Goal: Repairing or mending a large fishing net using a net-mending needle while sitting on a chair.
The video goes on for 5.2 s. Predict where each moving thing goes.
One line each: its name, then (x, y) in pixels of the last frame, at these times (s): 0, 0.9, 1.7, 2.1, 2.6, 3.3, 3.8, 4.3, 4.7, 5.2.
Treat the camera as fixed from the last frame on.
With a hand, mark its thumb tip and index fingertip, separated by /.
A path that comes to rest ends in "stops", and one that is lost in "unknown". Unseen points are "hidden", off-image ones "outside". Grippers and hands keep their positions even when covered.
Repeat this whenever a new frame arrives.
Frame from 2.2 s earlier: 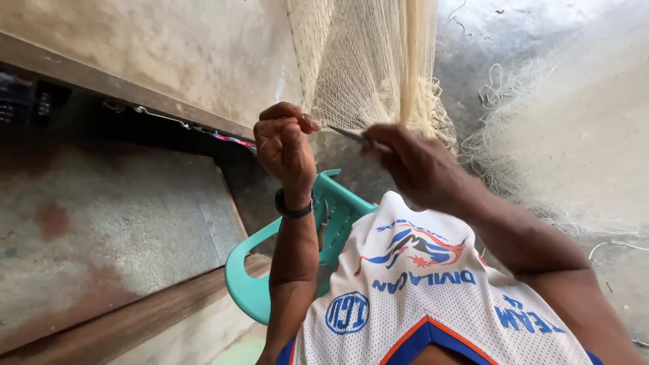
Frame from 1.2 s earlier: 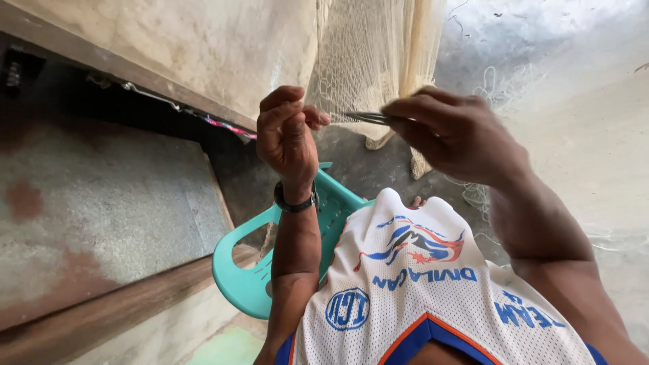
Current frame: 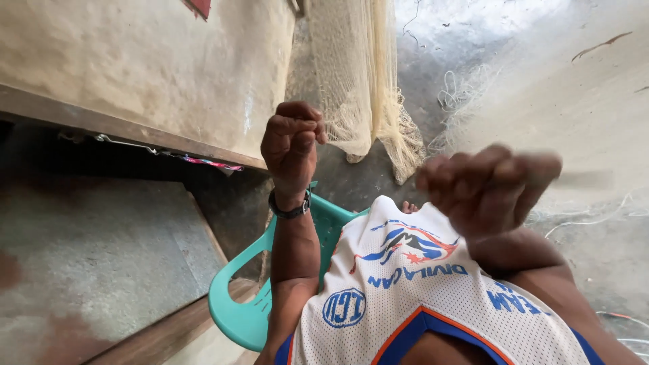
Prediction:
gray net-mending needle: (553, 179) (320, 265) (278, 290) (253, 287) (254, 315) (305, 284) (308, 289) (304, 298) (287, 313) (293, 307)
cream fishing net: (360, 79) (380, 73) (361, 78) (357, 83) (357, 80) (321, 90) (330, 72) (353, 72) (357, 72) (358, 78)
left hand: (308, 136)/(309, 132) (338, 115)/(316, 92) (310, 129)/(304, 123) (314, 135)/(308, 130) (296, 138)/(292, 133) (277, 172)/(277, 174) (279, 150)/(280, 161) (275, 140)/(291, 142) (301, 140)/(297, 137) (296, 142)/(299, 147)
right hand: (510, 182)/(505, 186) (319, 262)/(299, 250) (279, 285)/(263, 274) (253, 277)/(223, 253) (250, 296)/(244, 290) (301, 277)/(305, 278) (304, 279)/(315, 279) (299, 287)/(313, 284) (288, 305)/(271, 293) (290, 295)/(300, 289)

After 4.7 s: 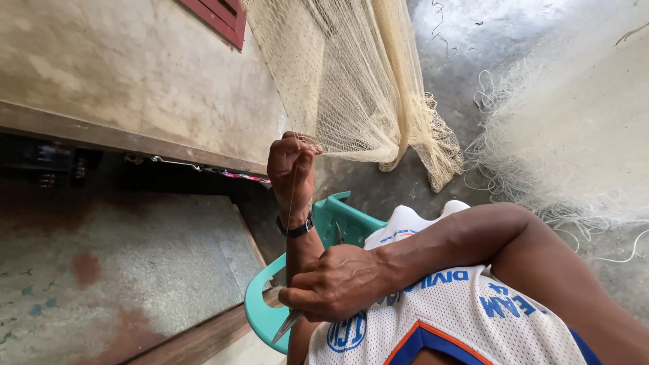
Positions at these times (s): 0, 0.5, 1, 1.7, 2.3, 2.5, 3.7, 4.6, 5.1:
gray net-mending needle: (297, 313) (305, 310) (301, 306) (260, 304) (324, 196) (346, 161) hidden (330, 109) (334, 107)
cream fishing net: (357, 86) (358, 92) (354, 86) (359, 85) (334, 112) (332, 110) (333, 107) (355, 61) (368, 53)
left hand: (308, 152)/(305, 150) (303, 154)/(308, 159) (286, 137)/(299, 139) (311, 163)/(308, 147) (275, 158)/(286, 152) (271, 162)/(280, 151) (264, 145)/(273, 144) (301, 126)/(308, 126) (331, 116)/(332, 112)
right hand: (298, 306)/(283, 294) (303, 298)/(313, 293) (302, 307)/(288, 289) (265, 303)/(250, 284) (347, 208)/(319, 197) (351, 162)/(340, 152) unknown

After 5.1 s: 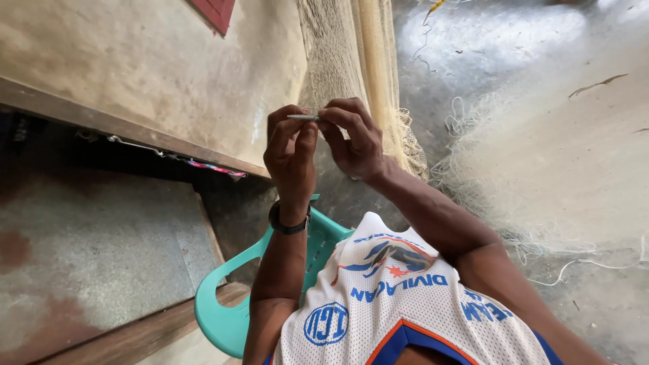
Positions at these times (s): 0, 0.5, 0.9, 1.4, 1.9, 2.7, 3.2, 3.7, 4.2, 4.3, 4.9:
gray net-mending needle: (315, 118) (318, 118) (325, 117) (381, 129) (315, 136) (309, 144) (305, 150) (301, 158) (302, 159) (300, 160) (310, 171)
cream fishing net: (355, 69) (354, 66) (354, 61) (343, 84) (341, 76) (332, 87) (335, 85) (336, 94) (333, 94) (330, 94) (343, 91)
left hand: (311, 125)/(312, 121) (321, 123)/(317, 123) (331, 127)/(326, 130) (306, 127)/(313, 129) (286, 141)/(297, 143) (269, 154)/(279, 154) (275, 161)/(285, 163) (278, 170)/(289, 173) (280, 172)/(291, 172) (281, 173)/(291, 173) (305, 175)/(312, 172)
right hand: (321, 119)/(320, 112) (332, 120)/(321, 105) (326, 115)/(316, 104) (403, 132)/(392, 130) (321, 135)/(311, 128) (323, 186)/(314, 194) (313, 150)/(300, 147) (306, 157)/(292, 153) (308, 159)/(294, 154) (305, 159)/(292, 154) (320, 176)/(313, 161)

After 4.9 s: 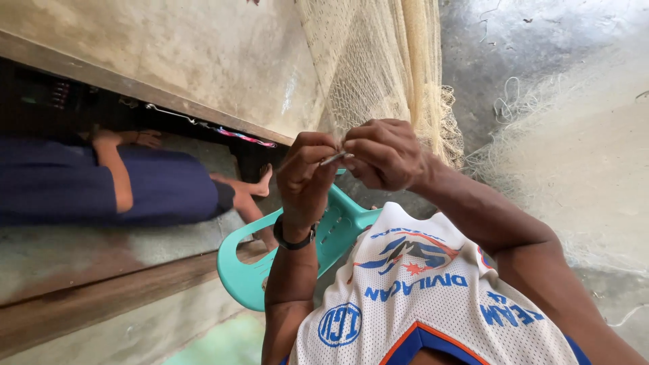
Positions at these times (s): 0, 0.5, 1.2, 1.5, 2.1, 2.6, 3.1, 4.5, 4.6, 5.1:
gray net-mending needle: (338, 156) (397, 174) (406, 215) (387, 238) (371, 250) (364, 246) (356, 245) (335, 265) (334, 265) (355, 261)
cream fishing net: (380, 71) (405, 63) (399, 60) (394, 65) (409, 76) (422, 71) (413, 75) (392, 80) (390, 77) (344, 91)
left hand: (333, 159)/(340, 157) (354, 124)/(356, 120) (334, 109)/(336, 108) (321, 115)/(325, 114) (340, 96)/(338, 108) (359, 58)/(348, 73) (327, 65)/(339, 69) (339, 81)/(339, 81) (317, 76)/(318, 74) (247, 112)/(252, 110)
right hand: (348, 162)/(342, 146) (409, 202)/(397, 193) (398, 215)/(381, 204) (381, 234)/(373, 232) (368, 249)/(365, 245) (358, 247)/(357, 237) (350, 243)/(350, 236) (328, 258)/(329, 255) (329, 258)/(327, 254) (347, 267)/(335, 254)

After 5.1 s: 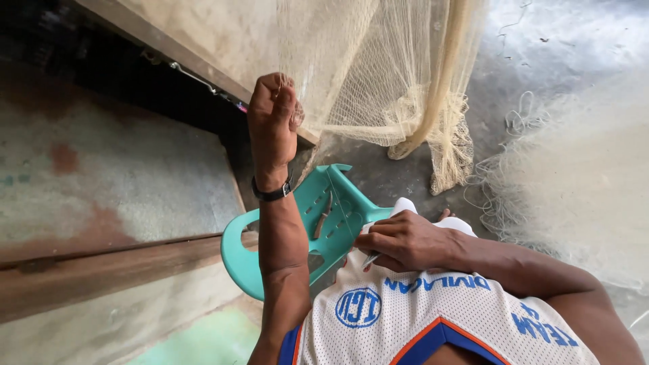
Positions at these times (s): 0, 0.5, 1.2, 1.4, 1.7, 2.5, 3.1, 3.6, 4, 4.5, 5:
gray net-mending needle: (377, 255) (410, 241) (425, 204) (418, 217) (474, 137) (345, 144) (344, 151) (341, 143) (338, 151) (566, 101) (419, 240)
cream fishing net: (390, 79) (363, 83) (361, 83) (366, 80) (372, 81) (382, 79) (386, 77) (389, 79) (390, 80) (384, 81) (384, 90)
left hand: (286, 86)/(289, 86) (243, 116)/(246, 121) (258, 93)/(263, 105) (261, 92)/(264, 102) (275, 107)/(279, 110) (288, 128)/(289, 126) (296, 126)/(300, 126) (290, 129)/(297, 128) (308, 139)/(307, 129) (308, 129)/(302, 131) (314, 158)/(299, 158)
right hand: (369, 261)/(356, 247) (423, 246)/(412, 247) (418, 205)/(402, 205) (412, 218)/(396, 219) (475, 153)/(449, 127) (345, 146)/(340, 136) (347, 149)/(345, 141) (352, 141)/(348, 139) (339, 159)/(337, 138) (517, 123)/(513, 100) (424, 242)/(400, 221)

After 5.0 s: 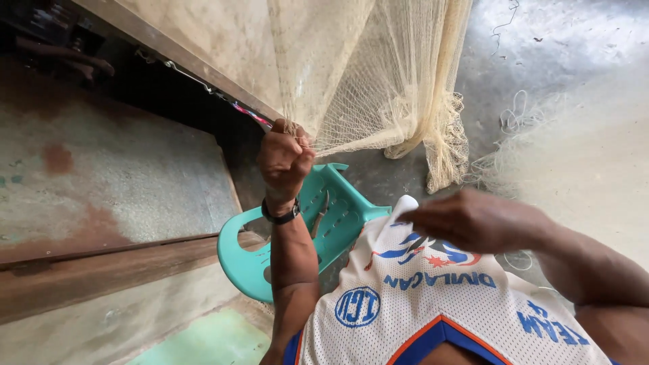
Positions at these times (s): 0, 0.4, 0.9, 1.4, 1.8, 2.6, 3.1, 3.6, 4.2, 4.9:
gray net-mending needle: (416, 226) (336, 304) (299, 317) (292, 318) (285, 303) (289, 296) (384, 121) (374, 123) (413, 129) hidden
cream fishing net: (380, 81) (387, 80) (378, 79) (378, 81) (383, 80) (393, 72) (406, 61) (414, 55) (443, 48) (417, 70)
left hand: (312, 150)/(297, 150) (300, 141)/(291, 133) (298, 142)/(289, 136) (309, 143)/(302, 137) (322, 131)/(305, 122) (316, 130)/(318, 126) (324, 137)/(326, 138) (348, 135)/(345, 133) (402, 118)/(398, 112) (350, 105)/(349, 107)
right hand: (421, 232)/(398, 212) (347, 314)/(323, 293) (323, 315)/(286, 300) (316, 318)/(274, 297) (305, 303)/(272, 283) (316, 292)/(281, 274) (389, 122)/(380, 113) (383, 124)/(379, 118) (409, 126)/(407, 113) (408, 202)/(395, 183)

